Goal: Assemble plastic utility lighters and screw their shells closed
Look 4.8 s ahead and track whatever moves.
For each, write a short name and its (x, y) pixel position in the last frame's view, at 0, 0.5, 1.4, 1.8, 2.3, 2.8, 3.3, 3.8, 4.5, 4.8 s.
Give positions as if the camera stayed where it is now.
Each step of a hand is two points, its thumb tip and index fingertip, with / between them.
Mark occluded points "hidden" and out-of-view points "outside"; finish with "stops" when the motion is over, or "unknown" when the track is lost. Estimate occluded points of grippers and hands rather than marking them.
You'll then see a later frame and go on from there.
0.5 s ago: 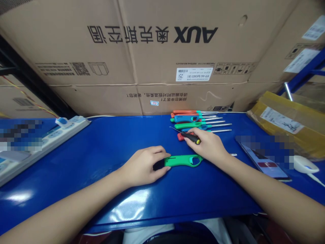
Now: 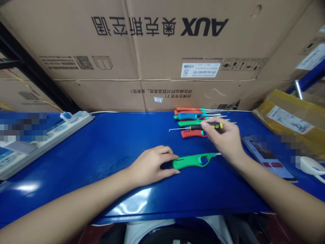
black and yellow screwdriver: (199, 127) (206, 129) (201, 136) (197, 141) (196, 139) (208, 129) (200, 132) (204, 133) (202, 136) (200, 137)
tiny metal screw: (170, 131) (176, 152) (173, 156) (173, 157) (169, 154) (179, 146) (182, 145) (177, 155) (175, 157) (174, 157)
left hand: (179, 173)/(180, 159) (178, 160)/(179, 145) (177, 159)/(178, 159) (174, 159)/(175, 161) (181, 170)/(179, 150) (180, 169)/(179, 154) (178, 166)/(178, 155) (179, 163)/(181, 157) (177, 161)/(178, 162) (176, 160)/(176, 163)
right hand: (201, 123)/(201, 126) (204, 110)/(210, 121) (199, 121)/(204, 130) (194, 127)/(198, 137) (193, 126)/(197, 132) (209, 117)/(209, 119) (194, 126)/(197, 128) (205, 119)/(205, 124) (202, 122)/(205, 126) (200, 124)/(203, 128)

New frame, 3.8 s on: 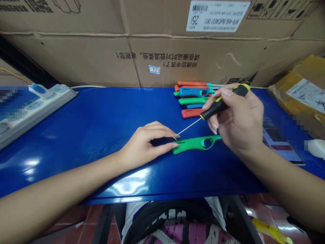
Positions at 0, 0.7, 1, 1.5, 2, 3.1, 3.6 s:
black and yellow screwdriver: (214, 110) (212, 114) (210, 115) (206, 122) (217, 115) (205, 124) (206, 124)
tiny metal screw: (175, 138) (174, 141) (172, 141) (171, 140) (174, 142) (174, 148) (175, 147)
left hand: (178, 146)/(181, 140) (176, 144)/(176, 146) (174, 143)/(174, 146) (172, 142)/(172, 145) (180, 158)/(181, 134) (178, 155)/(179, 142) (178, 156)/(179, 142)
right hand: (219, 89)/(218, 98) (216, 93)/(218, 100) (211, 97)/(214, 103) (199, 109)/(210, 116) (219, 93)/(221, 105) (198, 113)/(205, 118) (197, 112)/(206, 119)

